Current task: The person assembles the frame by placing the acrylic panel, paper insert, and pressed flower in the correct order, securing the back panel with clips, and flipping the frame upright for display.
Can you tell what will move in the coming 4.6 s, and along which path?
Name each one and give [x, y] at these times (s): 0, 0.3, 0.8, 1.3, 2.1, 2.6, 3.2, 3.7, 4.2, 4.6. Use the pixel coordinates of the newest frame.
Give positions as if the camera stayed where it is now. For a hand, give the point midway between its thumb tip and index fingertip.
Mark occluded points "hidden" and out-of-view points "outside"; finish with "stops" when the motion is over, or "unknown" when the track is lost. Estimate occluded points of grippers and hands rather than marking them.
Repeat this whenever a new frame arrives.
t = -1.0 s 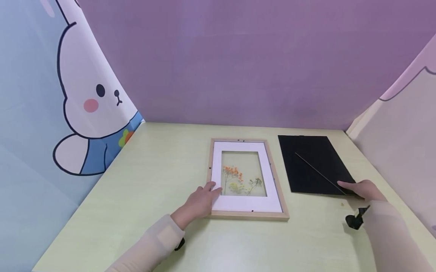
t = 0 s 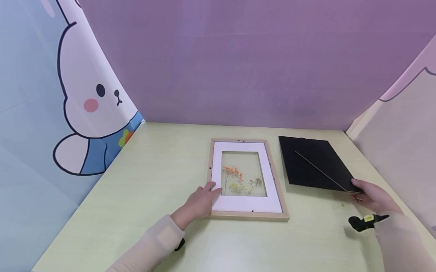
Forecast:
black back panel with stand: [315, 162] [315, 161] [305, 157] [281, 159] [255, 172] [247, 174] [245, 172] stops
left hand: [214, 195] [214, 196] [213, 196] [213, 196] [215, 193] [206, 181] [208, 183] [210, 184] [209, 185] [210, 187]
right hand: [350, 183] [351, 182] [343, 179] [322, 179] [295, 188] [283, 191] [278, 189] [275, 187] [276, 188] [277, 193]

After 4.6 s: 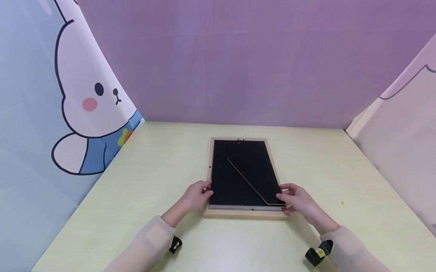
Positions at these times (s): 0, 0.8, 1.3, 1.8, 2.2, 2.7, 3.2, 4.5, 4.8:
left hand: [210, 187] [211, 188] [212, 194] [213, 195] [214, 198] [216, 199] stops
right hand: [277, 192] [277, 194] [277, 194] [276, 196] [276, 196] [275, 196] [274, 196] [254, 204] [255, 203]

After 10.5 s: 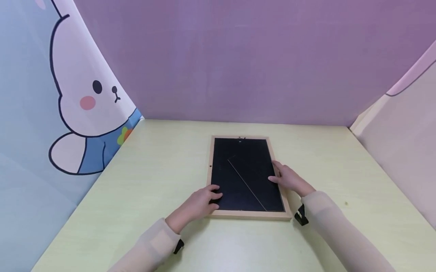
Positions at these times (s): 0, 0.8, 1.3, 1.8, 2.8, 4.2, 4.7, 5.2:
left hand: [219, 201] [219, 201] [218, 192] [213, 180] [216, 181] [217, 182] [217, 181] [217, 185]

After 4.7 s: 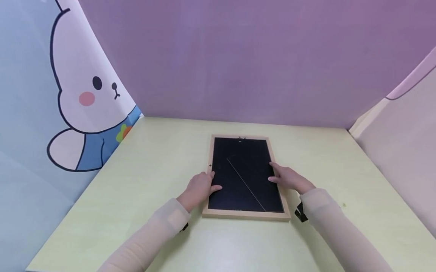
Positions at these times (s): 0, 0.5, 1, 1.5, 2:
black back panel with stand: [243, 173] [244, 177] [244, 183] [244, 188] hidden
wooden picture frame: [243, 174] [244, 177] [244, 184] [244, 189] hidden
left hand: [216, 181] [216, 185] [215, 191] [215, 197] unknown
right hand: [268, 170] [269, 173] [271, 180] [272, 184] unknown

